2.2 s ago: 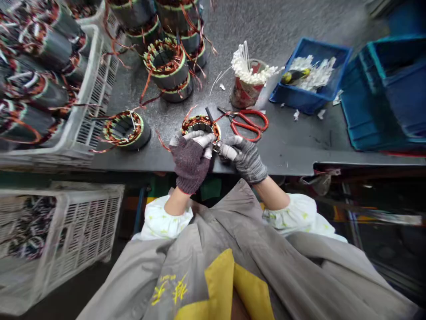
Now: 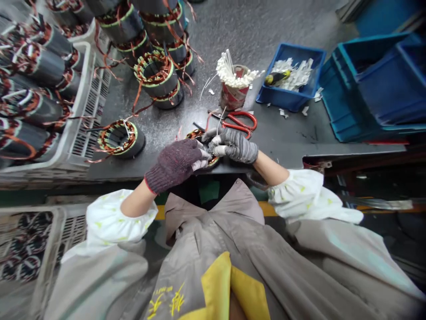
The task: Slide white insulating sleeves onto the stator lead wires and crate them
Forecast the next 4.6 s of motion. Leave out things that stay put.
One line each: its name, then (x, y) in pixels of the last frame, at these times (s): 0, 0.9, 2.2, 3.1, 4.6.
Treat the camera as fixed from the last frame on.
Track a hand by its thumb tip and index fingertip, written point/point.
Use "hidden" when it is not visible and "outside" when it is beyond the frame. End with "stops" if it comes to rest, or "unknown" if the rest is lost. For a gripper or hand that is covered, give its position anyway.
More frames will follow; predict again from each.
copper-wound motor stator: (203, 149) (194, 140) (195, 140) (194, 140) (192, 139)
thin white strip: hidden (258, 71) (216, 156) (208, 152) (209, 147)
left hand: (204, 161)/(207, 159) (197, 153)/(201, 140) (199, 154)/(202, 146) (201, 149)/(203, 143) (204, 155)/(207, 145)
right hand: (211, 152)/(209, 154) (271, 50)/(265, 61) (229, 178)/(229, 182) (207, 148)/(212, 150) (204, 150)/(207, 150)

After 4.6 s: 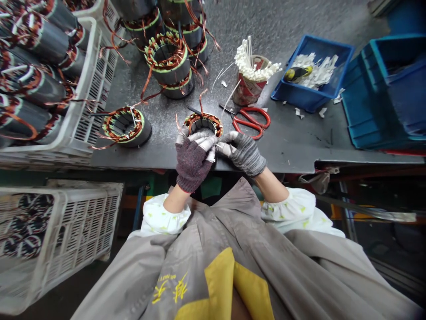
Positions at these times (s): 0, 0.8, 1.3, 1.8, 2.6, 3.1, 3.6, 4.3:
copper-wound motor stator: (202, 132) (203, 134) (202, 134) (215, 142) (214, 143) (201, 141) (200, 136) (201, 133)
thin white strip: (220, 142) (221, 144) (210, 141) (274, 117) (243, 103) (233, 99) (222, 95) (223, 95)
thin white strip: hidden hidden hidden hidden hidden hidden (284, 75) (217, 157)
left hand: (214, 150)/(218, 140) (213, 145)/(213, 139) (202, 150)/(204, 144) (212, 164)/(222, 154) (207, 164)/(219, 153) (210, 158)/(217, 148) (208, 150)/(212, 142) (205, 149)/(209, 142)
right hand: (216, 145)/(217, 145) (229, 126)/(229, 134) (220, 136)/(215, 146) (236, 137)/(227, 136) (218, 148)/(221, 150) (263, 84)/(264, 89) (330, 54)/(315, 61) (230, 176)/(220, 179)

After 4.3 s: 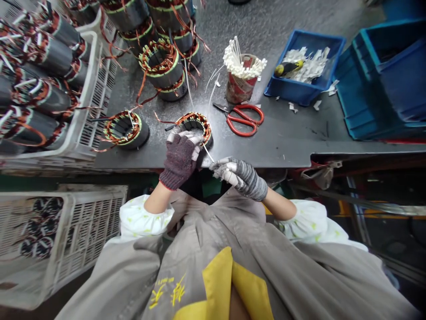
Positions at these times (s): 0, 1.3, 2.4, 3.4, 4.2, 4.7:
yellow-handled scraper: (288, 68) (288, 68) hidden (267, 167) (234, 166) (332, 90)
thin white strip: (188, 89) (187, 87) (182, 80) (186, 88) stops
thin white strip: (212, 94) (212, 94) (210, 87) (210, 93) (209, 90) (214, 84)
right hand: (220, 171)/(212, 175) (223, 170)/(216, 176) (274, 66)/(277, 70) (279, 180)/(268, 174) (230, 177)/(228, 174) (317, 103)/(316, 101)

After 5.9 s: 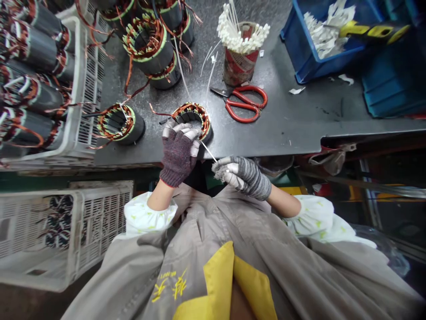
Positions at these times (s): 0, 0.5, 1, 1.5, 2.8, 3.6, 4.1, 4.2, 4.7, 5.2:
copper-wound motor stator: (192, 124) (192, 122) (187, 123) (184, 123) (182, 124) (199, 128) (188, 121) (189, 122) (188, 121) (170, 125)
red-handled scissors: (241, 101) (241, 101) (241, 101) (241, 101) (241, 101) (235, 106) (261, 121) (246, 130) (237, 121) (232, 133)
thin white strip: (209, 152) (197, 130) (204, 138) (205, 136) (199, 136) (211, 94) (190, 119) (189, 120) (188, 123) hidden
left hand: (197, 141)/(200, 134) (197, 135)/(182, 112) (197, 133)/(198, 127) (200, 140)/(203, 131) (195, 142)/(197, 134) (204, 141)/(204, 142) (194, 134)/(193, 135) stops
right hand: (222, 175)/(213, 176) (206, 160)/(197, 154) (205, 136)/(211, 136) (203, 138)/(207, 137) (205, 131)/(206, 144) (238, 115)/(246, 100) (249, 126)/(252, 118) (235, 137)/(242, 118) (222, 128)/(238, 116) (226, 149)/(232, 129)

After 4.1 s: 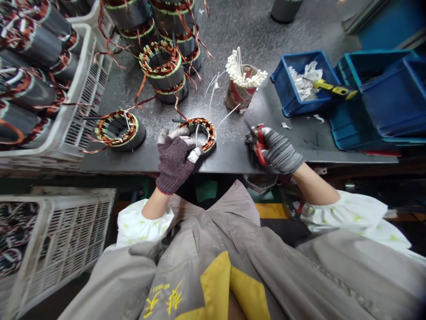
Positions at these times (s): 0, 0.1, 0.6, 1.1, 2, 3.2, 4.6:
copper-wound motor stator: (198, 138) (198, 139) (197, 138) (182, 140) (150, 145) (101, 88) (101, 88)
copper-wound motor stator: (162, 66) (162, 66) (162, 66) (162, 66) (162, 66) (161, 67) (205, 147)
red-handled scissors: (258, 144) (244, 150) (236, 141) (231, 151) (255, 136) stops
right hand: (248, 148)/(250, 141) (234, 155)/(241, 139) (224, 146)/(237, 137) (227, 166)/(233, 148) (230, 151)/(227, 141) (228, 148)/(228, 139) (204, 164)/(208, 157)

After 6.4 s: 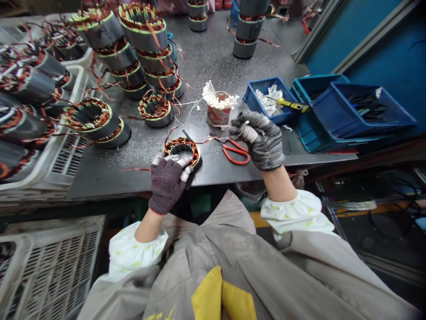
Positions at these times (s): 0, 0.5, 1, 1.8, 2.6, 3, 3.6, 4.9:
copper-wound motor stator: (182, 157) (184, 157) (184, 157) (184, 156) (182, 156) (183, 156) (184, 155) (194, 167)
thin white strip: (223, 127) (210, 161) (188, 160) (198, 166) (197, 163) (198, 163) (212, 173) (206, 144)
left hand: (188, 168)/(188, 162) (189, 169)/(191, 160) (188, 165)/(184, 152) (192, 169)/(195, 159) (193, 170)/(195, 162) (194, 170)/(196, 162) (195, 169)/(196, 161) (195, 179)/(196, 175)
right hand: (241, 127)/(242, 116) (222, 187)/(222, 189) (200, 177)/(197, 177) (196, 165)/(198, 165) (194, 166)/(197, 165) (194, 165)/(196, 166) (208, 161)/(210, 168) (200, 168)/(199, 170)

